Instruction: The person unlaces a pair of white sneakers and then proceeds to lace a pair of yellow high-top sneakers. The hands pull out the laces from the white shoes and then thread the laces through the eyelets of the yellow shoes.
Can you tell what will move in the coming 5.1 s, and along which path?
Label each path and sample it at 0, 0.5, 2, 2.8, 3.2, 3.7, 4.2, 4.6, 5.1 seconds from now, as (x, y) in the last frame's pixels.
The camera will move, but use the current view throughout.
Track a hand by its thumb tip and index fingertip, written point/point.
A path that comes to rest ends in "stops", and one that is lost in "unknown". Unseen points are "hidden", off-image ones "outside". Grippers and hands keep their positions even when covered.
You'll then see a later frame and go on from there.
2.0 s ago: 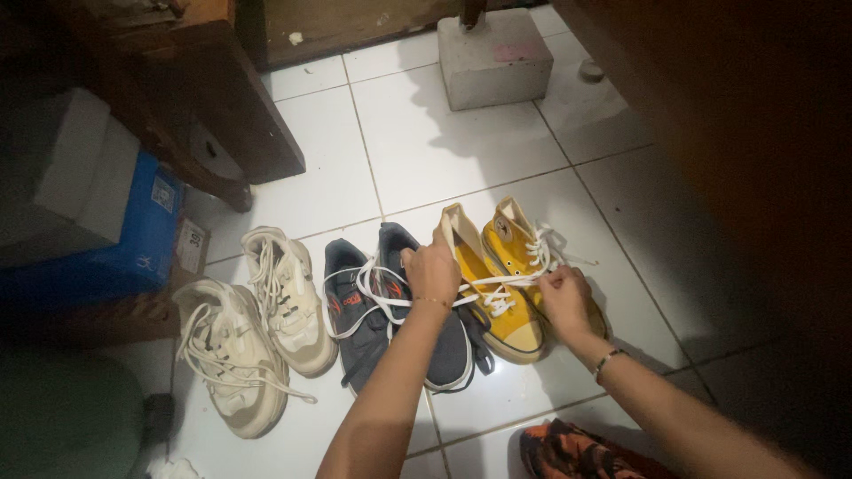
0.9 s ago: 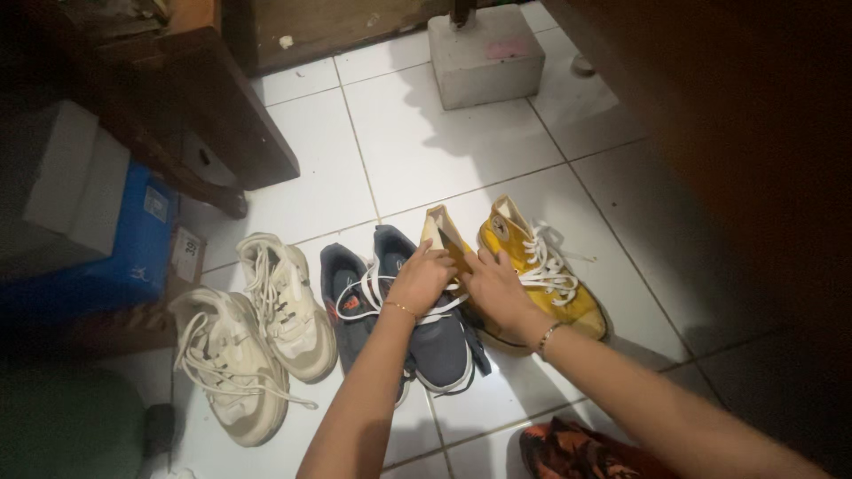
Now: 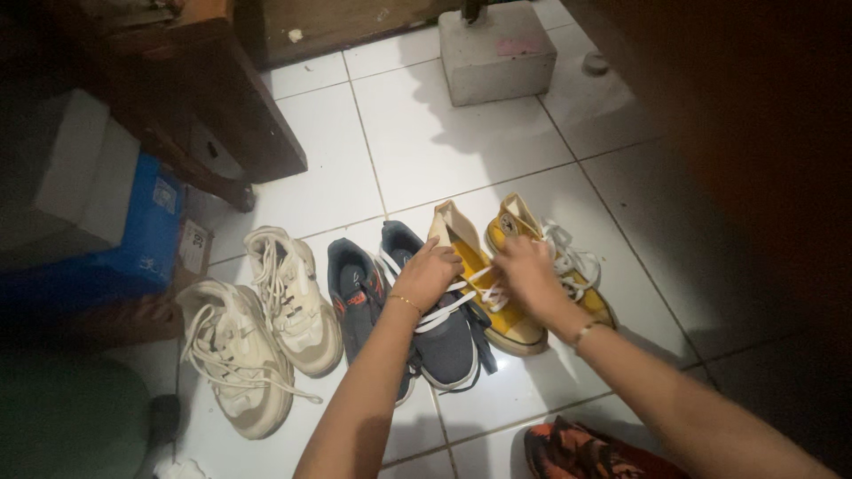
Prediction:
white shoelace: (485, 277) (493, 293) (496, 283) (496, 284) (495, 283) (498, 282) (497, 286) (438, 290) (410, 287)
left hand: (453, 275)/(459, 274) (455, 275)/(457, 279) (479, 267)/(473, 261) (477, 255)/(472, 258) (477, 287)/(469, 269) (479, 269)/(477, 270) (485, 276)/(481, 268) (361, 245)/(357, 242) (299, 225)/(295, 227)
right hand: (502, 276)/(497, 268) (519, 269)/(517, 250) (496, 342)/(512, 287) stops

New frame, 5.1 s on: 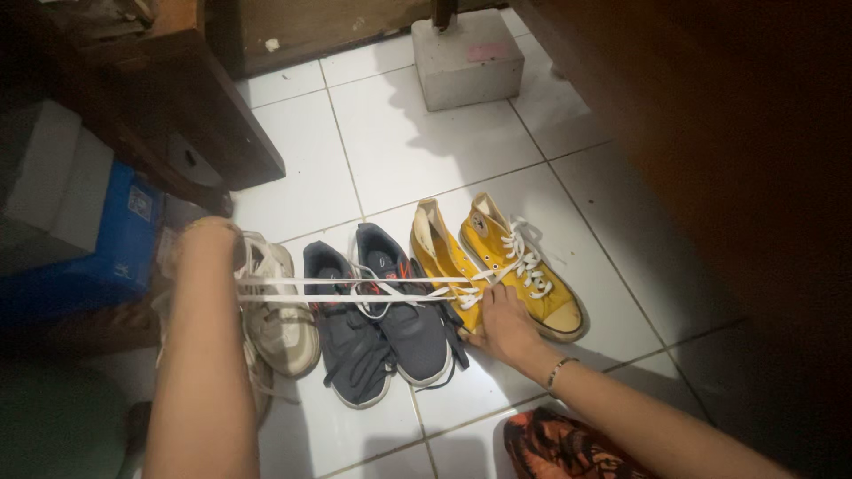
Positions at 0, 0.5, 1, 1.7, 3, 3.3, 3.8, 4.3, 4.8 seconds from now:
white shoelace: (393, 290) (409, 289) (407, 286) (376, 309) (452, 301) (468, 285) (468, 287) (467, 285) (484, 288)
yellow high-top sneaker: (455, 274) (461, 271) (462, 271) (456, 280) (460, 282) (466, 284) (468, 285) (469, 284) (465, 278)
left hand: (280, 231)/(276, 234) (455, 281)/(458, 282) (456, 279)/(455, 277) (440, 277)/(446, 272) (447, 290)/(453, 289) (446, 291)/(451, 287) (446, 293)/(454, 288) (447, 291)/(455, 287) (471, 291)/(465, 292)
right hand: (470, 340)/(490, 292) (472, 339)/(489, 292) (468, 339)/(490, 291) (470, 296)/(472, 284) (475, 287)/(472, 282) (533, 243)/(538, 228) (572, 225)/(569, 221) (495, 265)/(495, 261) (493, 301)/(509, 293)

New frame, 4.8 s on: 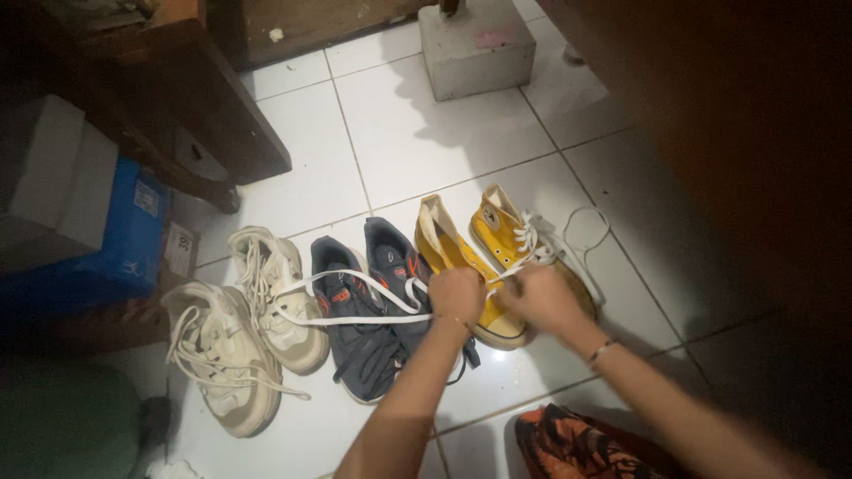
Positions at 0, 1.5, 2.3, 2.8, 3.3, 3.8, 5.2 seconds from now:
white shoelace: (493, 282) (484, 284) (482, 281) (482, 282) (482, 279) (480, 283) (462, 285)
left hand: (480, 285)/(474, 285) (465, 296)/(465, 285) (482, 265)/(481, 273) (472, 285)/(462, 287) (476, 281)/(476, 286) (472, 290)/(460, 270) (439, 276)/(435, 268)
right hand: (502, 296)/(519, 287) (482, 333)/(508, 289) stops

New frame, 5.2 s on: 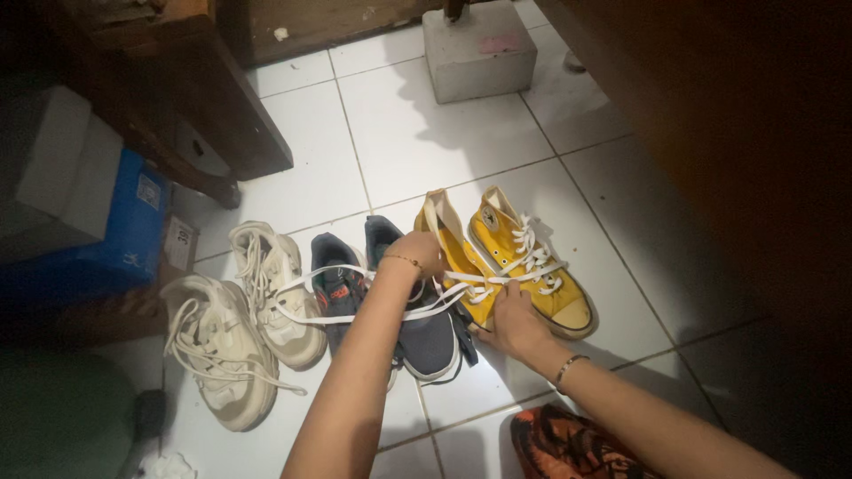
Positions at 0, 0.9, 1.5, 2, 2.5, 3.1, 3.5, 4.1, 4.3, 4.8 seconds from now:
white shoelace: (459, 283) (430, 295) (470, 285) (388, 285) (470, 284) (471, 282) (474, 281) (481, 279) (488, 277) (497, 271)
left hand: (437, 274)/(433, 267) (411, 244)/(407, 233) (454, 279)/(450, 281) (451, 278)/(450, 282) (453, 282)/(454, 285) (465, 285)/(463, 266) (466, 301)/(458, 274) (466, 330)/(461, 275) stops
right hand: (476, 333)/(509, 297) (476, 307)/(487, 284) (497, 267)/(499, 270) (476, 277)/(481, 277) (502, 257)/(504, 256) (483, 269)/(474, 262) (492, 243)/(488, 235) (525, 246)/(525, 236) (564, 209)/(546, 215) (611, 198)/(612, 192)

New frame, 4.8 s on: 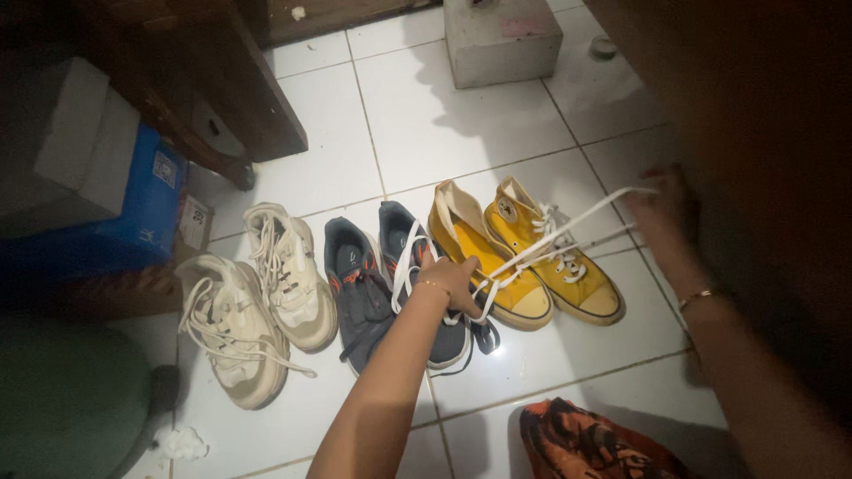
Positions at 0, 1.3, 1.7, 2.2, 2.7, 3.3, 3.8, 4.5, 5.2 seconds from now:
white shoelace: (514, 263) (509, 273) (480, 294) (502, 285) (498, 286) (500, 279) (497, 254) (522, 258) (568, 185)
left hand: (478, 326)/(472, 268) (477, 329)/(471, 268) (478, 332)/(471, 274) (477, 332)/(471, 274) (502, 305)/(481, 269) (475, 227)/(450, 182) (508, 302)/(512, 291) (544, 216)/(533, 226) (586, 204)/(585, 162)
right hand: (638, 191)/(640, 185) (586, 208)/(579, 204) (505, 284)/(496, 278) (531, 242)/(528, 237) (511, 264)/(505, 236) (519, 315)/(537, 306) (522, 261)/(527, 256) (485, 337)/(515, 279) (492, 292)/(503, 261)

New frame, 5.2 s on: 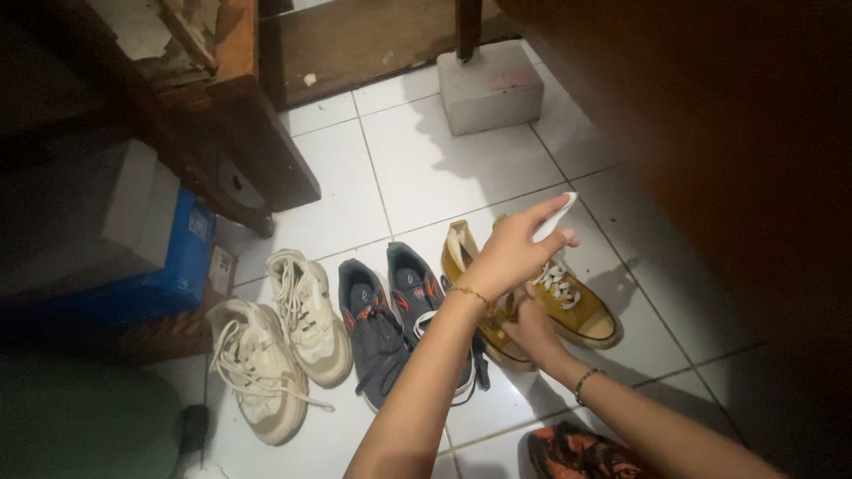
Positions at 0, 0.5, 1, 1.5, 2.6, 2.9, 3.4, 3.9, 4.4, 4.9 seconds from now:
white shoelace: (550, 224) (508, 300) (517, 278) (541, 292) (516, 284) (513, 278) (514, 277) (503, 273) (500, 281) (502, 281)
yellow high-top sneaker: (487, 298) (489, 283) (498, 278) (485, 282) (503, 297) (503, 297) (506, 296) (497, 297) (492, 296) (489, 292)
left hand: (566, 239)/(563, 203) (509, 310)/(511, 290) (511, 268)/(520, 275) (546, 285)/(558, 284) (476, 279)/(480, 275) (446, 224)/(433, 204) (494, 313)/(494, 291) (498, 317)/(496, 309) (489, 309)/(489, 304) (495, 311)/(494, 308)
right hand: (497, 323)/(505, 294) (511, 296)/(504, 287) (498, 353)/(534, 295) (521, 321)/(519, 309) (551, 286)/(540, 292) (564, 280)/(580, 260) (554, 288)/(572, 266) (525, 311)/(516, 300) (525, 349)/(526, 353) (513, 328)/(520, 324)

